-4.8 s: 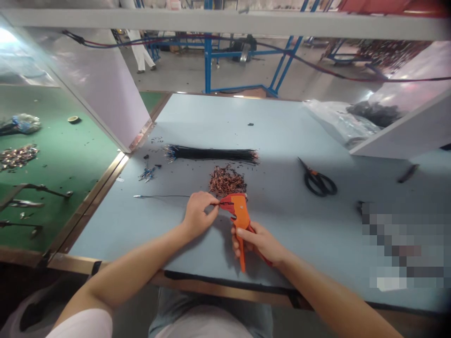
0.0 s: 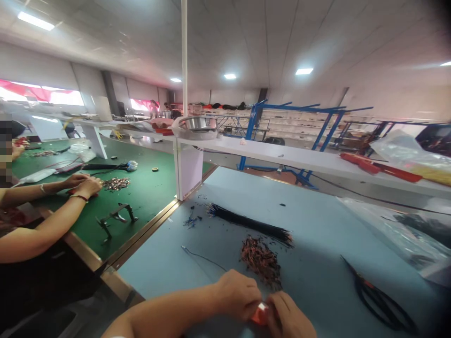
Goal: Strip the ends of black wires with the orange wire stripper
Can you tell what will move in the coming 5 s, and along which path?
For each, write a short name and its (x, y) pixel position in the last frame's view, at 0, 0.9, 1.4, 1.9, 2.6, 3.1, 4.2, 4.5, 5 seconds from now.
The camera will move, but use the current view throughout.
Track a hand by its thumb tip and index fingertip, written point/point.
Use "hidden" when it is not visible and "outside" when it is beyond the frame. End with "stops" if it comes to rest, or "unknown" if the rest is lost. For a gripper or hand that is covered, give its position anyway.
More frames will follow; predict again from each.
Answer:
orange wire stripper: (261, 315) (261, 315) (261, 315) (261, 315) (261, 315) (261, 315) (270, 298) (288, 283) (280, 290)
single black wire: (222, 269) (224, 264) (226, 274) (227, 276) (230, 268) (236, 264) (217, 251) (217, 258) (226, 261)
left hand: (255, 305)/(250, 303) (256, 287)/(258, 287) (262, 308)/(261, 306) (263, 313)/(262, 310) (259, 292)/(260, 292) (254, 283)/(258, 283) (237, 246)/(235, 245) (245, 257)/(244, 256) (252, 266)/(252, 267)
right hand: (270, 304)/(268, 307) (291, 295)/(285, 289) (272, 309)/(265, 302) (271, 312)/(264, 307) (282, 302)/(274, 299) (286, 301)/(279, 297) (278, 313)/(276, 296) (293, 294)/(279, 293) (285, 294)/(269, 293)

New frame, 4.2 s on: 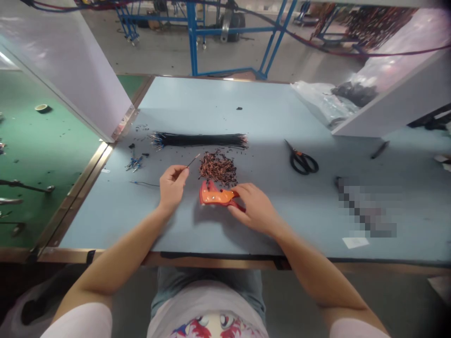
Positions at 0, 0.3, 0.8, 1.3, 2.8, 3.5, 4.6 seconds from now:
orange wire stripper: (225, 197) (239, 182) (232, 190) (230, 196) (232, 199) (231, 201) (239, 188)
single black wire: (166, 184) (167, 191) (175, 190) (183, 195) (187, 202) (187, 201) (167, 192)
left hand: (188, 170)/(187, 170) (198, 177)/(197, 176) (203, 183)/(204, 184) (210, 191)/(208, 195) (215, 202)/(226, 199) (216, 202)/(227, 201) (202, 188)/(202, 190)
right hand: (231, 205)/(231, 194) (242, 190)/(232, 192) (235, 192)/(223, 196) (235, 204)/(221, 204) (237, 209)/(225, 212) (232, 206)/(226, 216) (245, 188)/(228, 200)

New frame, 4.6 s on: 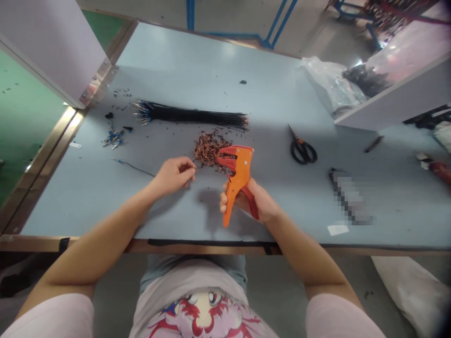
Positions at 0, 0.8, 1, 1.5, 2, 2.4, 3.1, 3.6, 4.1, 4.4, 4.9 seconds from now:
orange wire stripper: (240, 177) (241, 168) (236, 172) (230, 174) (228, 177) (235, 175) (229, 181) (226, 185) stops
single black wire: (155, 176) (159, 165) (159, 165) (163, 176) (163, 179) (160, 179) (150, 174) (154, 174) stops
left hand: (196, 173)/(196, 175) (196, 166)/(198, 166) (198, 168)/(200, 169) (200, 177)/(204, 180) (202, 181)/(200, 184) (198, 171)/(196, 175) (193, 164)/(193, 163) (198, 170)/(199, 170) (200, 172)/(201, 172) (200, 173)/(201, 173) (199, 174)/(202, 176)
right hand: (247, 176)/(226, 189) (243, 168)/(230, 173) (237, 173)/(224, 178) (232, 178)/(222, 179) (231, 179)/(222, 180) (238, 182)/(226, 177) (227, 197)/(218, 189) (225, 200)/(216, 194) (224, 200)/(218, 198) (225, 199)/(221, 202) (224, 206)/(217, 200)

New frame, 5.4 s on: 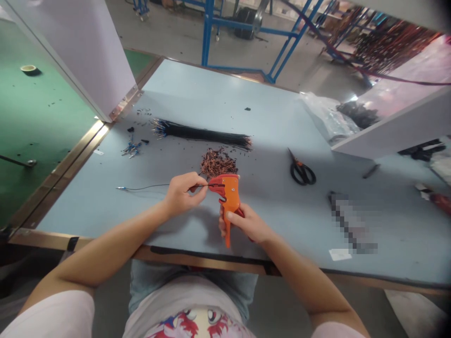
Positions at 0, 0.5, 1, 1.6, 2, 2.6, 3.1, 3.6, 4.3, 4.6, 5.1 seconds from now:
orange wire stripper: (232, 199) (233, 200) (245, 187) (234, 198) (233, 198) (232, 198) (233, 197) (233, 202) (235, 203) (235, 202) (233, 197)
single black wire: (169, 185) (171, 185) (165, 184) (173, 175) (173, 179) (165, 186) (166, 184) (173, 184) stops
right hand: (226, 215)/(223, 215) (222, 214)/(229, 220) (246, 193)/(235, 195) (232, 213)/(223, 210) (231, 216)/(222, 212) (229, 217)/(221, 211) (231, 214)/(223, 208) (231, 223)/(221, 217) (230, 216)/(225, 220) (227, 216)/(226, 221) (230, 210)/(222, 212)

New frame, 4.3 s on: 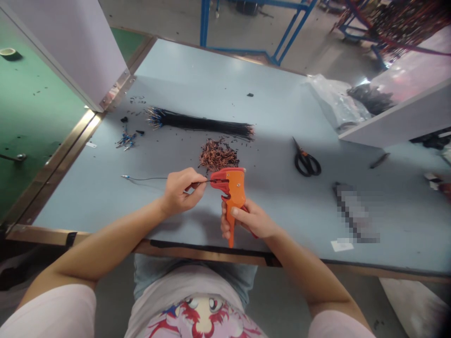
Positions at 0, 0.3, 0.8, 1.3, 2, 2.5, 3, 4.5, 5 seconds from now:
orange wire stripper: (236, 196) (236, 195) (234, 191) (240, 187) (211, 208) (216, 207) stops
single black wire: (171, 178) (171, 178) (172, 178) (170, 174) (162, 171) (182, 185) (185, 184) (211, 173) (217, 184)
left hand: (204, 184)/(207, 184) (206, 183)/(209, 183) (206, 177)/(207, 177) (202, 179)/(204, 181) (200, 175)/(201, 176) (215, 195)/(218, 198) (212, 184)/(214, 186) unknown
right hand: (231, 211)/(226, 214) (228, 211)/(227, 215) (231, 204)/(223, 206) (248, 192)/(228, 193) (214, 215)/(216, 200) (236, 196)/(234, 198) (244, 190)/(241, 192) (248, 182)/(246, 182) unknown

